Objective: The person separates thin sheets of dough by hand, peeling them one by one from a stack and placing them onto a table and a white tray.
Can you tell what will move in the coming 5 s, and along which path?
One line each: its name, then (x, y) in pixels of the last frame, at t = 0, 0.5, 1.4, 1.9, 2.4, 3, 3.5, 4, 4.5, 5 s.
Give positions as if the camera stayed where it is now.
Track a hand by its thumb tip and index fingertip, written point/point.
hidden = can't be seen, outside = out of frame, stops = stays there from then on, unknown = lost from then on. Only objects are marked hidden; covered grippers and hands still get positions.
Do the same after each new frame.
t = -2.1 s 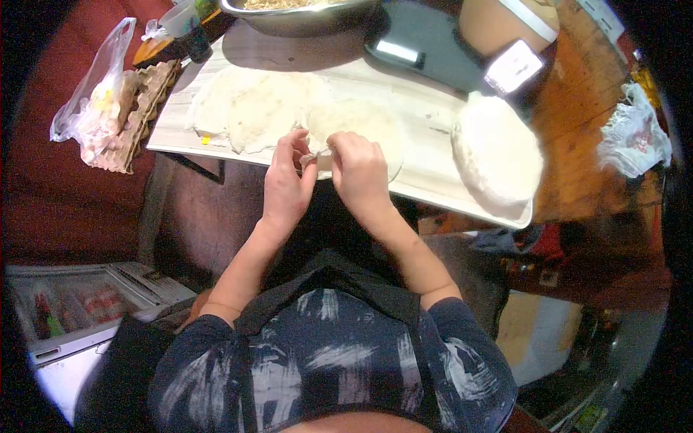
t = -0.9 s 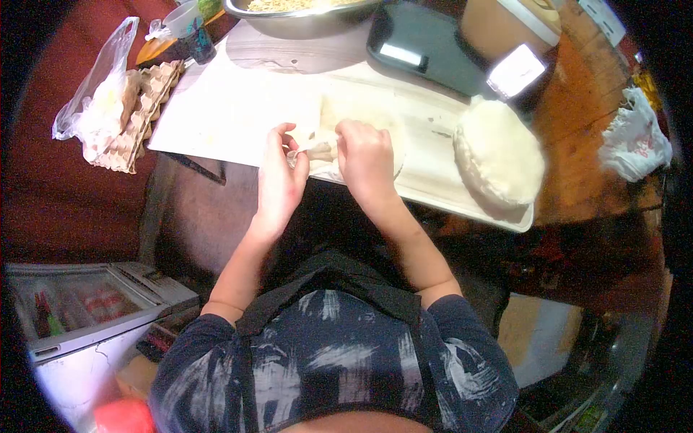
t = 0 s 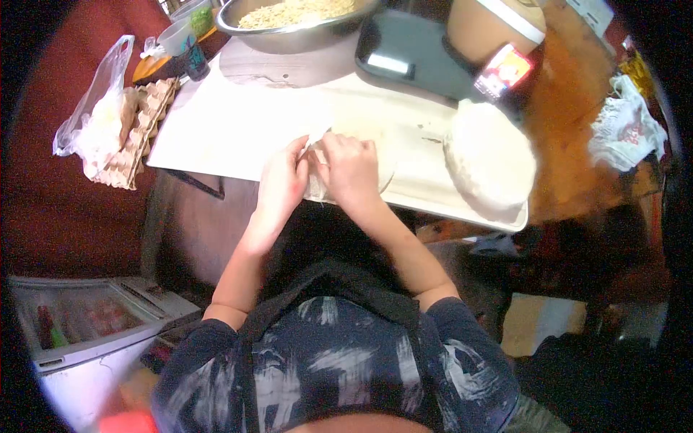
thin round dough sheet: (346, 157) (344, 152) (335, 159) (334, 167) (330, 169) (329, 171) (330, 171) (328, 174) stops
thin round dough sheet: (319, 165) (317, 156) (312, 162) (313, 173) stops
left hand: (304, 150)/(305, 132) (297, 147)/(299, 117) (292, 151)/(295, 117) (298, 156)/(301, 133) (292, 144)/(296, 124) (297, 147)/(299, 129) (289, 150)/(296, 127) (293, 157)/(301, 133) (293, 145)/(297, 127) (310, 142)/(309, 133)
right hand: (325, 151)/(326, 142) (336, 140)/(334, 132) (326, 139)/(325, 132) (324, 136)/(327, 130) (329, 134)/(327, 128) (316, 137)/(319, 130) (332, 132)/(333, 128) (321, 136)/(324, 127) (330, 132)/(334, 127) (321, 134)/(325, 134)

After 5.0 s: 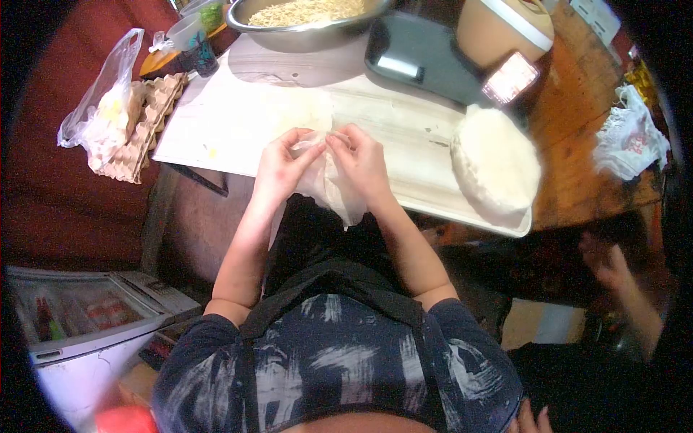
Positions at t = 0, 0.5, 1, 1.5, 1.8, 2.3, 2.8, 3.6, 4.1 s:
thin round dough sheet: (336, 178) (334, 169) (336, 174) (338, 167) (336, 181) (348, 161) (354, 159) stops
thin round dough sheet: (319, 175) (320, 170) (321, 175) (322, 170) (324, 181) (319, 170) (317, 167) (340, 162) (338, 158)
left hand: (319, 142)/(318, 133) (304, 143)/(305, 138) (316, 138)/(316, 131) (306, 126)/(305, 125) (313, 131)/(313, 134) (286, 114)/(286, 124) (294, 115)/(290, 114) (340, 201)/(341, 153) (329, 181)/(334, 161)
right hand: (331, 135)/(334, 135) (350, 132)/(353, 130) (338, 147)/(334, 137) (355, 133)/(359, 131) (333, 137)/(340, 133) (370, 117)/(368, 126) (361, 112)/(360, 110) (362, 198)/(369, 157) (361, 182)/(361, 171)

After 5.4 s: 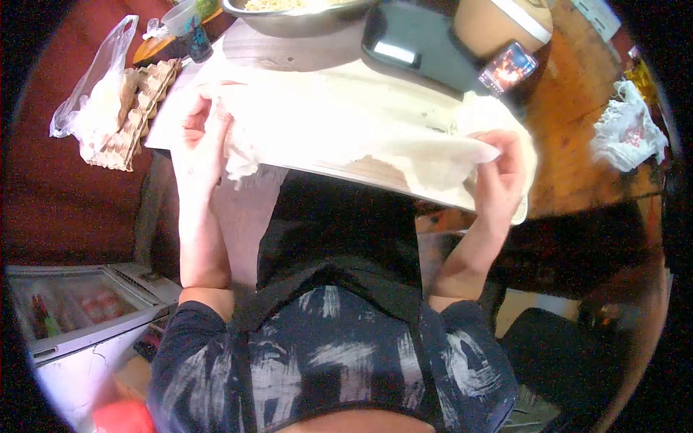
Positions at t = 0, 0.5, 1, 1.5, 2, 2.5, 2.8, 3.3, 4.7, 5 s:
thin round dough sheet: (417, 149) (420, 145) (472, 142) (490, 142) (491, 143) (512, 138) (512, 138) hidden hidden hidden
thin round dough sheet: (281, 132) (293, 133) (284, 146) (284, 140) (287, 136) (320, 159) (370, 192) (494, 129) (489, 141) (489, 141)
thin stack of dough sheets: (274, 103) (274, 103) (274, 103) (274, 103) (274, 103) (274, 103) (274, 103) (274, 103) (274, 103) (260, 111)
left hand: (220, 99)/(230, 88) (245, 88)/(253, 93) (251, 102)/(245, 106) (253, 105)/(251, 111) (255, 105)/(252, 113) (339, 116)/(347, 117) (354, 129)/(356, 122) (271, 107)/(273, 100) (204, 105)/(186, 102) (210, 105)/(196, 102)
right hand: (477, 146)/(482, 136) (480, 115)/(479, 117) (494, 103)/(494, 105) (529, 121)/(527, 123) (526, 144)/(532, 134) (422, 150)/(441, 92) (396, 190)/(377, 143) (525, 117)/(528, 102) (529, 144)/(536, 138) (500, 137)/(506, 128)

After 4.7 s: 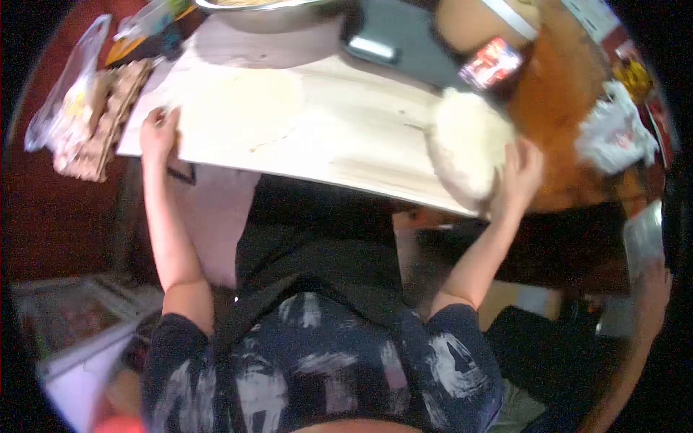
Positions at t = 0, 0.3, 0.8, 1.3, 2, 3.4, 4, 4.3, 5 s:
thin stack of dough sheets: (245, 108) (229, 112) (253, 106) (314, 95) (319, 146) (319, 146) (343, 153) (337, 155) (336, 151)
dough sheet with yellow spot: (195, 105) (195, 105) (195, 105) (195, 105) (195, 105) (268, 111) (325, 149) (318, 153) (317, 151)
left hand: (175, 107)/(157, 104) (180, 107)/(167, 104) (215, 101)/(207, 100) (283, 54)/(274, 50) (309, 104)/(305, 91) (271, 122)/(275, 119) (311, 181)/(310, 177) (325, 216)/(322, 212) (333, 201)/(335, 199)
right hand: (511, 142)/(518, 136) (482, 136)/(489, 127) (452, 141)/(457, 130) (362, 170)/(382, 127) (340, 186)/(344, 167) (351, 174)/(355, 161) (347, 197)/(348, 185) stops

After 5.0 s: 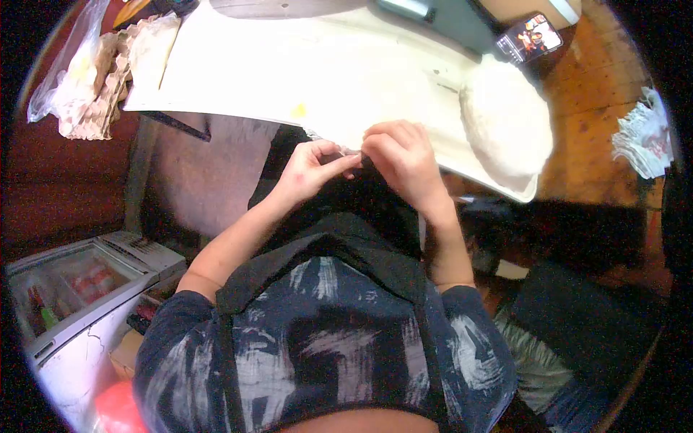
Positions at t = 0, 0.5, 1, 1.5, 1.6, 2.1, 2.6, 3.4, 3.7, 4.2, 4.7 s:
thin stack of dough sheets: (363, 104) (358, 98) (358, 96) (353, 94) (358, 93) (389, 81) (376, 59) (369, 89) (372, 80) (368, 95) (390, 93)
dough sheet with yellow spot: (341, 102) (337, 97) (336, 93) (326, 86) (332, 84) (356, 68) (348, 43) (324, 89) (321, 76) (321, 98) (317, 107)
left hand: (355, 158)/(357, 156) (353, 152)/(354, 152) (347, 140)/(350, 143) (322, 126)/(309, 110) (319, 117)/(303, 95) (344, 96)/(333, 54) (298, 72)/(291, 30) (303, 79)/(303, 38) (277, 79)/(282, 41) (299, 82)/(295, 64) (294, 62)/(289, 62)
right hand: (371, 150)/(372, 144) (368, 130)/(370, 124) (366, 137)/(365, 128) (354, 122)/(354, 112) (346, 131)/(346, 119) (360, 96)/(369, 76) (406, 61)/(411, 52) (366, 69)/(367, 65) (411, 58)/(415, 53) (353, 58)/(363, 53) (425, 49)/(430, 64)

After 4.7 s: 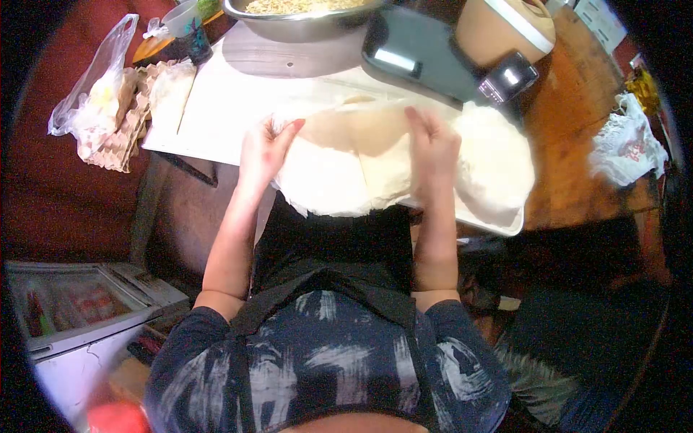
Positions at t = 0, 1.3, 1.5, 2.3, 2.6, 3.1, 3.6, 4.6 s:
thin stack of dough sheets: (381, 149) (423, 120) (470, 139) (367, 128) (354, 88) (345, 153) (346, 169) (343, 162)
dough sheet with yellow spot: (319, 165) (287, 125) (255, 124) (237, 131) stops
left hand: (299, 122)/(294, 121) (243, 96)/(243, 96) (220, 98)/(207, 100) (322, 128)/(327, 120) (305, 84)/(312, 68) (298, 181)/(300, 172) (349, 215)/(351, 209) (344, 211)/(349, 211)
right hand: (410, 107)/(416, 120) (477, 108)/(469, 118) (498, 110)/(491, 114) (407, 92)/(410, 99) (417, 86)/(409, 73) (393, 180)/(387, 168) (373, 193)/(362, 184) (349, 205)/(352, 198)

